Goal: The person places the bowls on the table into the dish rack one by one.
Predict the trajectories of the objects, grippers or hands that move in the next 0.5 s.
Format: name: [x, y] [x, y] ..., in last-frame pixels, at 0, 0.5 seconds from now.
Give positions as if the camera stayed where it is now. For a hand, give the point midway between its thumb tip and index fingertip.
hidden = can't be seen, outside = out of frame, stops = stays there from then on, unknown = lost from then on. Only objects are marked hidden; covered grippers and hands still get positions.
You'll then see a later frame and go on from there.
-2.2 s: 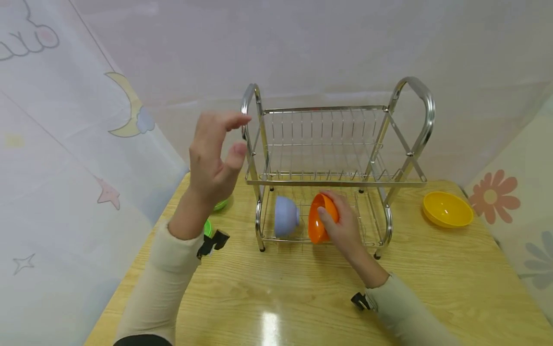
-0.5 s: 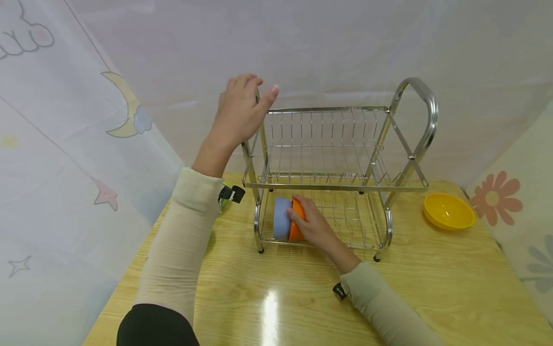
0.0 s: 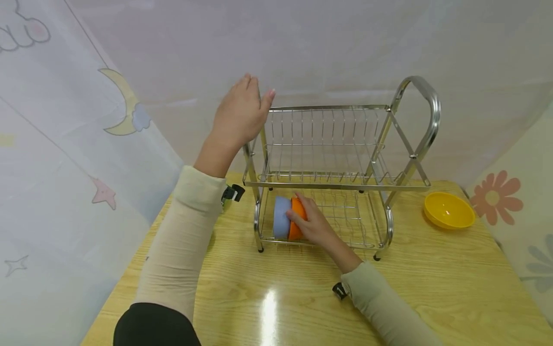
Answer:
right hand: [297, 201] [311, 196]

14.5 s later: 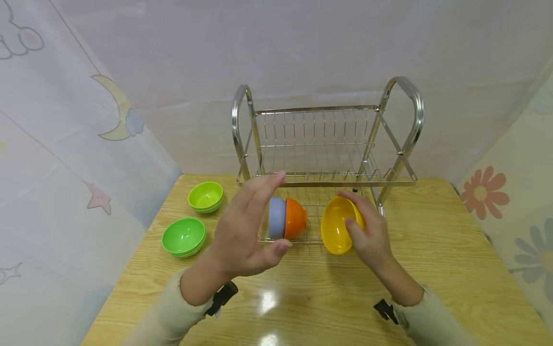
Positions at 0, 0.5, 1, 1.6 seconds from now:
yellow bowl: [341, 225] [329, 219] [321, 217] [315, 217]
left hand: [292, 206] [267, 151] [258, 108] [260, 92]
right hand: [350, 207] [335, 202] [325, 200] [314, 200]

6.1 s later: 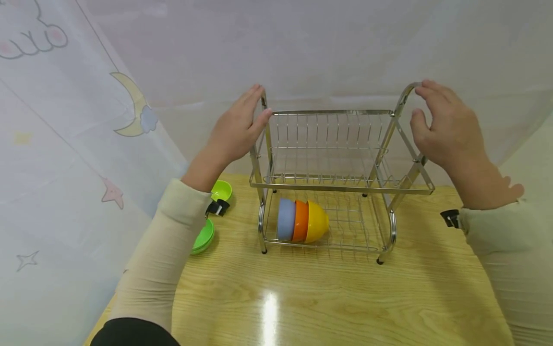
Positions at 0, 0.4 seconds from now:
left hand: [273, 97] [246, 105]

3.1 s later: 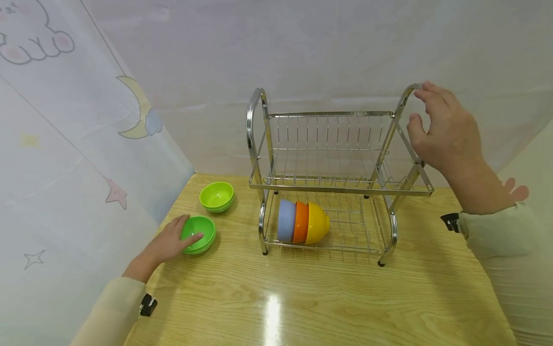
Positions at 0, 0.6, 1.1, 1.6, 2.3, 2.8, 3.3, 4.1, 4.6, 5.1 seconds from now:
green bowl: [198, 234] [198, 233] [198, 233] [197, 229] [199, 221] [205, 219] [214, 220] [243, 225] [272, 228] [294, 232]
left hand: [199, 224] [200, 233] [200, 233] [198, 228] [201, 220] [208, 217] [218, 219] [248, 225] [278, 230] [300, 232]
right hand: [425, 101] [426, 101] [426, 102] [425, 101] [425, 102] [425, 103] [424, 102] [436, 140] [376, 218] [343, 220]

